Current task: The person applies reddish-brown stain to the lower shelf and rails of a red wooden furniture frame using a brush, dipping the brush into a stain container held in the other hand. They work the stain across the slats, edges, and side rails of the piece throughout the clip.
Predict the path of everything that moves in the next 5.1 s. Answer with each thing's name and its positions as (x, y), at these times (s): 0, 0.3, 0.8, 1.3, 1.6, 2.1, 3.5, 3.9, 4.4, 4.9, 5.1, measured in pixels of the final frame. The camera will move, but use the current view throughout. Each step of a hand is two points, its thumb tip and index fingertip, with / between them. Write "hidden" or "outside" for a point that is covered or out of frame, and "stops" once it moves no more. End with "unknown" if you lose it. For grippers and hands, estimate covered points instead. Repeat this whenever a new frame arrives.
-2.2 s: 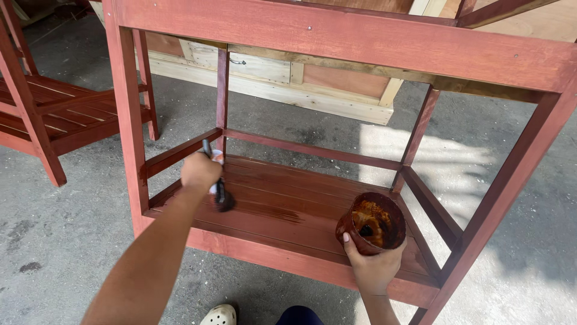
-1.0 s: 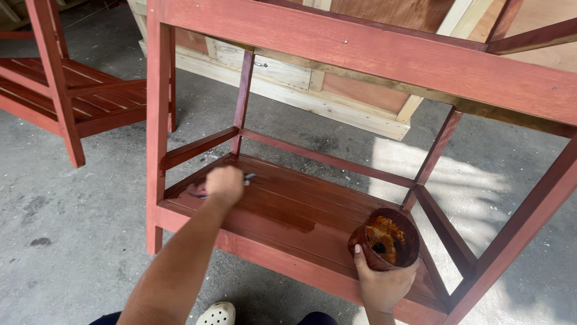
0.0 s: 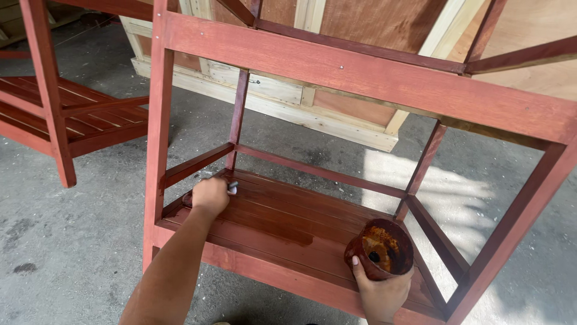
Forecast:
black paintbrush with white and orange label: (212, 191) (262, 203) (291, 212) (267, 208) (345, 226) (373, 232) (319, 215) (399, 240) (417, 239) (422, 240) (423, 246)
round reddish-brown stain container: (380, 251) (381, 251) (390, 256) (455, 309) outside outside outside outside stops
left hand: (228, 191)/(222, 191) (283, 198)/(270, 201) (294, 207)/(291, 201) (269, 200)/(268, 199) (348, 221)/(347, 219) (377, 231)/(373, 223) (323, 209)/(321, 208) (401, 236)/(394, 232) (425, 241)/(417, 233) (432, 240)/(423, 234) (429, 245)/(423, 237)
right hand: (355, 257)/(400, 252) (355, 259)/(402, 253) (362, 260)/(413, 257) (421, 312)/(471, 309) outside outside outside outside outside outside outside

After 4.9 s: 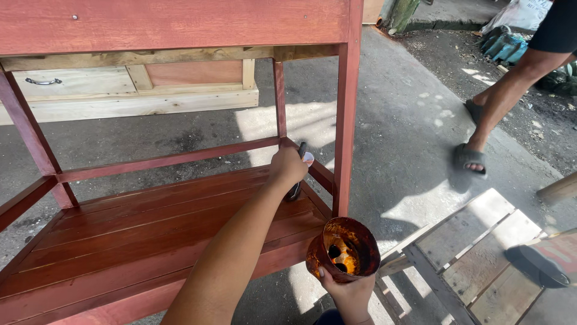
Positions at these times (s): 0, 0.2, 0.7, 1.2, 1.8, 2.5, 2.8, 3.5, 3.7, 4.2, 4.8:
black paintbrush with white and orange label: (298, 172) (300, 176) (299, 179) (215, 197) (44, 223) (277, 169) (265, 183) (94, 208) (181, 201) (274, 189) (160, 212)
round reddish-brown stain container: (344, 251) (345, 251) (346, 252) (321, 254) (290, 263) (318, 267) (315, 264) (309, 251) (307, 246) (310, 249) (302, 253)
left hand: (305, 167)/(298, 166) (304, 172)/(298, 168) (299, 171)/(294, 174) (216, 189)/(212, 191) (44, 225)/(35, 220) (284, 162)/(279, 165) (263, 174)/(262, 177) (99, 211)/(90, 211) (186, 212)/(173, 206) (279, 193)/(270, 179) (164, 216)/(160, 204)
right hand: (320, 270)/(347, 246) (321, 270)/(350, 247) (323, 271)/(348, 248) (301, 273)/(327, 245) (270, 284)/(298, 250) (301, 287)/(324, 251) (298, 284)/(319, 252) (293, 271)/(319, 240) (291, 266)/(319, 234) (290, 267)/(323, 239) (282, 278)/(318, 247)

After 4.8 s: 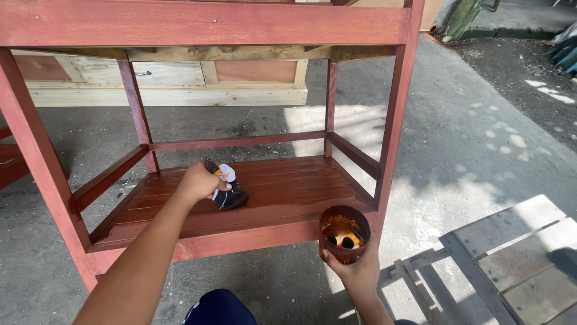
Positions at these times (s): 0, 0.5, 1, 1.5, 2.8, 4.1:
black paintbrush with white and orange label: (225, 184) (328, 250) (327, 272) (324, 269) (151, 195) (136, 207)
round reddish-brown stain container: (344, 234) (322, 259) (322, 264) (320, 252) (306, 240) (305, 241)
left hand: (228, 187)/(225, 178) (317, 254)/(334, 243) (314, 272)/(326, 269) (320, 273)/(324, 267) (154, 194)/(147, 192) (160, 195)/(147, 198)
right hand: (325, 252)/(360, 231) (305, 278)/(337, 232) (298, 287)/(329, 238) (307, 278)/(337, 238) (291, 259)/(320, 230) (290, 261)/(321, 233)

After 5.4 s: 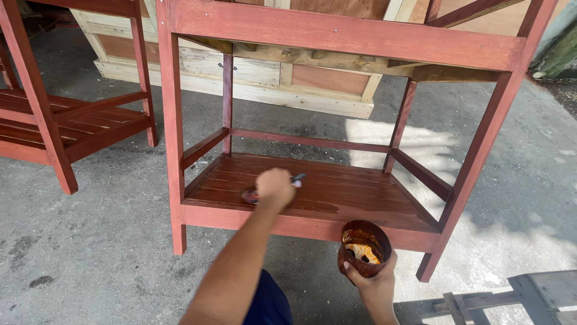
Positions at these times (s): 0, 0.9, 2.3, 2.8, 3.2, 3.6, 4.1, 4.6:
black paintbrush with white and orange label: (273, 188) (241, 175) (382, 196) (417, 205) (399, 201) (413, 206) (290, 184) (390, 198)
round reddish-brown stain container: (364, 249) (413, 252) (416, 264) (417, 265) (414, 263) (415, 264) (414, 262) (412, 268)
left hand: (298, 184)/(283, 185) (243, 174)/(240, 166) (386, 204)/(385, 189) (422, 217)/(413, 197) (399, 214)/(400, 201) (411, 219)/(412, 205) (292, 192)/(295, 180) (392, 208)/(392, 187)
right hand: (346, 263)/(380, 244) (389, 262)/(431, 251) (394, 272)/(434, 266) (394, 274)/(432, 267) (391, 274)/(431, 262) (391, 275)/(430, 265) (391, 271)/(433, 262) (389, 276)/(432, 267)

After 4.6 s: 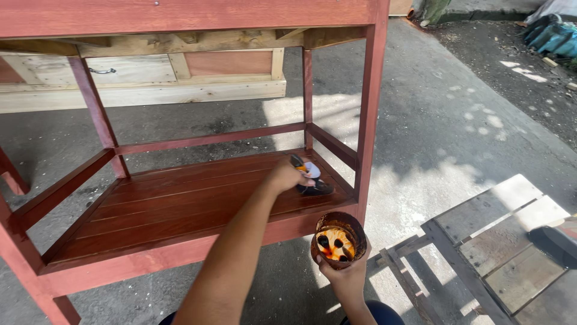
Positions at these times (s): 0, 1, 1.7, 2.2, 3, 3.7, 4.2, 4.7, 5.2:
black paintbrush with white and orange label: (309, 175) (327, 177) (143, 203) (122, 187) (182, 175) (249, 169) (217, 187) (85, 198) (260, 276)
round reddish-brown stain container: (339, 240) (338, 239) (288, 245) (268, 253) (291, 248) (286, 243) (279, 232) (236, 253) (254, 251)
left hand: (313, 185)/(309, 163) (332, 187)/(329, 166) (149, 212)/(146, 195) (133, 188)/(118, 190) (185, 179)/(180, 168) (250, 172)/(247, 162) (220, 179)/(218, 182) (99, 203)/(87, 186) (254, 280)/(267, 267)
right hand: (319, 256)/(356, 233) (317, 257)/(355, 232) (270, 267)/(304, 234) (251, 274)/(286, 237) (273, 269)/(307, 235) (268, 265)/(303, 233) (260, 255)/(297, 225) (224, 284)/(253, 233) (239, 285)/(251, 251)

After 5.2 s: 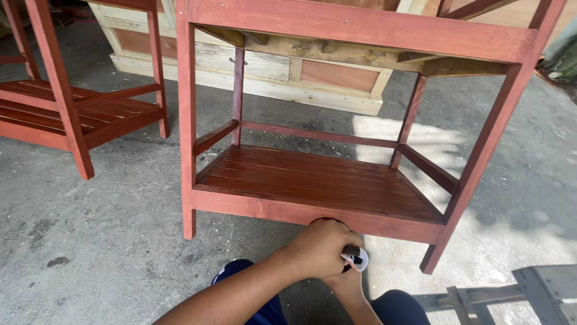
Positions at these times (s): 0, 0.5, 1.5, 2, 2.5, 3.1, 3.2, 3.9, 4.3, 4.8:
black paintbrush with white and orange label: (353, 257) (372, 272) (392, 193) (442, 101) (445, 94) (413, 174) (412, 181) (405, 203) (416, 200) (407, 156)
round reddish-brown stain container: (332, 242) (357, 259) (437, 251) (486, 269) (492, 279) (475, 270) (474, 271) (476, 280) (477, 283) (485, 285)
left hand: (348, 259)/(360, 252) (361, 274)/(363, 265) (390, 190)/(390, 187) (438, 93)/(441, 95) (447, 88)/(444, 93) (416, 169)/(413, 173) (415, 176)/(412, 178) (413, 200)/(410, 202) (425, 196)/(420, 200) (414, 151)/(411, 150)
right hand: (311, 266)/(329, 241) (335, 279)/(373, 246) (413, 262)/(460, 249) (457, 277)/(511, 272) (464, 286)/(518, 281) (449, 279)/(499, 273) (448, 280)/(498, 274) (450, 287)/(501, 283) (452, 289)/(501, 286) (458, 291)/(509, 287)

